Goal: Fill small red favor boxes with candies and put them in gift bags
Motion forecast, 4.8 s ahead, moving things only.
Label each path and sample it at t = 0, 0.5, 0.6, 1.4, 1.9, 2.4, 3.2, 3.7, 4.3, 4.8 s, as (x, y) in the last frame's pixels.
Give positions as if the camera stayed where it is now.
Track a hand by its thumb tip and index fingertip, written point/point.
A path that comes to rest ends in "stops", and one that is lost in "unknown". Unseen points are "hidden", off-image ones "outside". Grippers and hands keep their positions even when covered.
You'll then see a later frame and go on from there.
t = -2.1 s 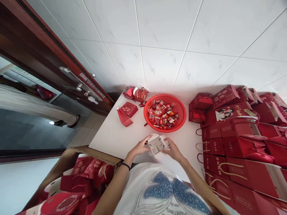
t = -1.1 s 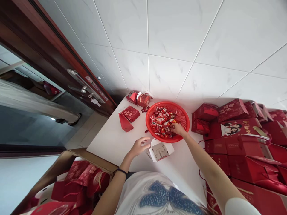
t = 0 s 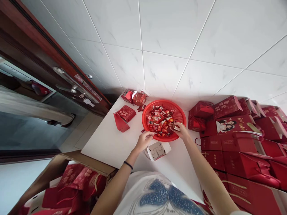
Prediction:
handful of red wrapped candies: (175, 127) (179, 135) (180, 138) (182, 145) (183, 147) (180, 148) (172, 152) (164, 151) (157, 155) (157, 155)
left hand: (153, 137)/(155, 135) (167, 136)/(171, 134) (168, 136)/(171, 132) (163, 129)/(165, 129) (167, 137)/(166, 135) (163, 147)/(162, 143) (149, 153)/(154, 147) (147, 156)/(150, 149) (146, 156)/(151, 150) (148, 161)/(153, 151)
right hand: (172, 123)/(173, 123) (178, 128)/(177, 128) (179, 131)/(177, 131) (182, 140)/(179, 139) (183, 141)/(180, 140) (177, 144)/(177, 143) (169, 148)/(169, 147) (163, 145)/(164, 144) (161, 149)/(160, 149) (164, 158)/(168, 148)

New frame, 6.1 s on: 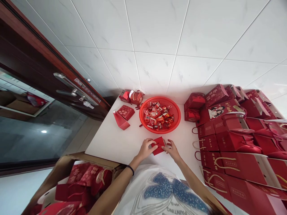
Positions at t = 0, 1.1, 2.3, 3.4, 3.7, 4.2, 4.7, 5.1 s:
red favor box with gold handles: (158, 146) (161, 146) (199, 111) (200, 105) (199, 106) (198, 107) (207, 104) (214, 97)
left hand: (156, 146)/(156, 145) (157, 144)/(154, 137) (155, 131)/(155, 130) (150, 131)/(150, 131) (150, 132)/(150, 132) (149, 132)/(149, 133) (150, 133)/(149, 133) (183, 129)/(186, 127)
right hand: (162, 145)/(166, 140) (169, 142)/(169, 141) (205, 102)/(207, 101) (192, 109)/(205, 105) (191, 110)/(203, 105) (191, 111)/(202, 106) (199, 109)/(212, 104) (204, 103)/(219, 98)

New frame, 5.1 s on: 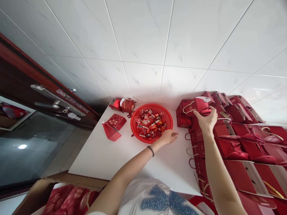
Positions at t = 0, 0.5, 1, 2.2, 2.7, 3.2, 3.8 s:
red favor box with gold handles: (202, 106) (193, 112) (190, 113) (189, 113) (189, 113) (190, 114) (191, 116)
left hand: (175, 137)/(178, 136) (185, 132)/(190, 129) (182, 128)/(180, 122) (187, 126)/(183, 120) (185, 125)/(182, 118) (187, 127)/(186, 120) (90, 138)/(89, 137)
right hand: (194, 111)/(207, 106) (188, 115)/(198, 111) (185, 116)/(194, 112) (185, 116)/(194, 112) (184, 117)/(197, 111) (184, 117)/(197, 112) (171, 139)/(173, 133)

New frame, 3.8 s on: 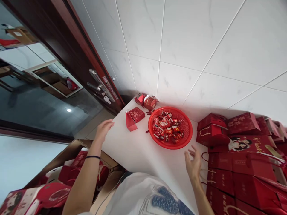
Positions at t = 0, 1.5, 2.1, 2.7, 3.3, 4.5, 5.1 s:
red favor box with red handles: (140, 99) (156, 149) (158, 158) (160, 161) (163, 159) (164, 157) (164, 157)
left hand: (116, 121)/(115, 120) (150, 152)/(155, 141) (151, 161)/(153, 150) (150, 165)/(156, 152) (154, 157)/(157, 150) (164, 142)/(165, 137) (165, 142)/(166, 137)
right hand: (187, 150)/(191, 145) (160, 151)/(170, 141) (169, 164)/(165, 155) (169, 162)/(168, 155) (179, 140)/(178, 141) (179, 123)/(176, 120) (174, 130)/(173, 125)

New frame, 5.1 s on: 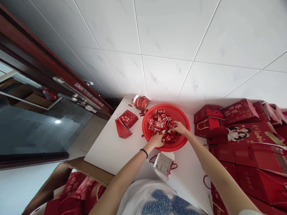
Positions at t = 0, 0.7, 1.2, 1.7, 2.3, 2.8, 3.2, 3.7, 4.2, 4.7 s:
handful of red wrapped candies: (173, 126) (180, 134) (178, 139) (182, 143) (182, 145) (185, 149) (185, 150) (184, 157) (169, 164) (169, 165)
left hand: (164, 144)/(164, 137) (160, 125)/(161, 123) (162, 122)/(163, 122) (167, 139)/(169, 135) (162, 130)/(163, 126) (171, 141)/(175, 139) (164, 137)/(166, 133) (162, 157)/(164, 154) (155, 167)/(160, 157) (156, 171)/(160, 157)
right hand: (171, 130)/(169, 124) (179, 132)/(180, 131) (179, 135)/(177, 134) (184, 139)/(184, 137) (182, 143)/(181, 140) (183, 146)/(183, 145) (183, 149)/(183, 146) (182, 156)/(182, 153) (170, 166)/(170, 163) (169, 165)/(168, 164)

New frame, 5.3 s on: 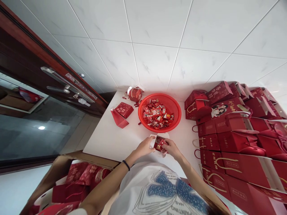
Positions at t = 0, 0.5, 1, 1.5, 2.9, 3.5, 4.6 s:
red favor box with red handles: (160, 145) (160, 145) (161, 145) (162, 144) (164, 151) (164, 151) (164, 145)
right hand: (161, 146)/(161, 144) (161, 144)/(159, 143) (162, 144)/(159, 141) (171, 146)/(174, 144) (169, 149)/(171, 149) (169, 145)/(169, 142) (173, 140)/(171, 139)

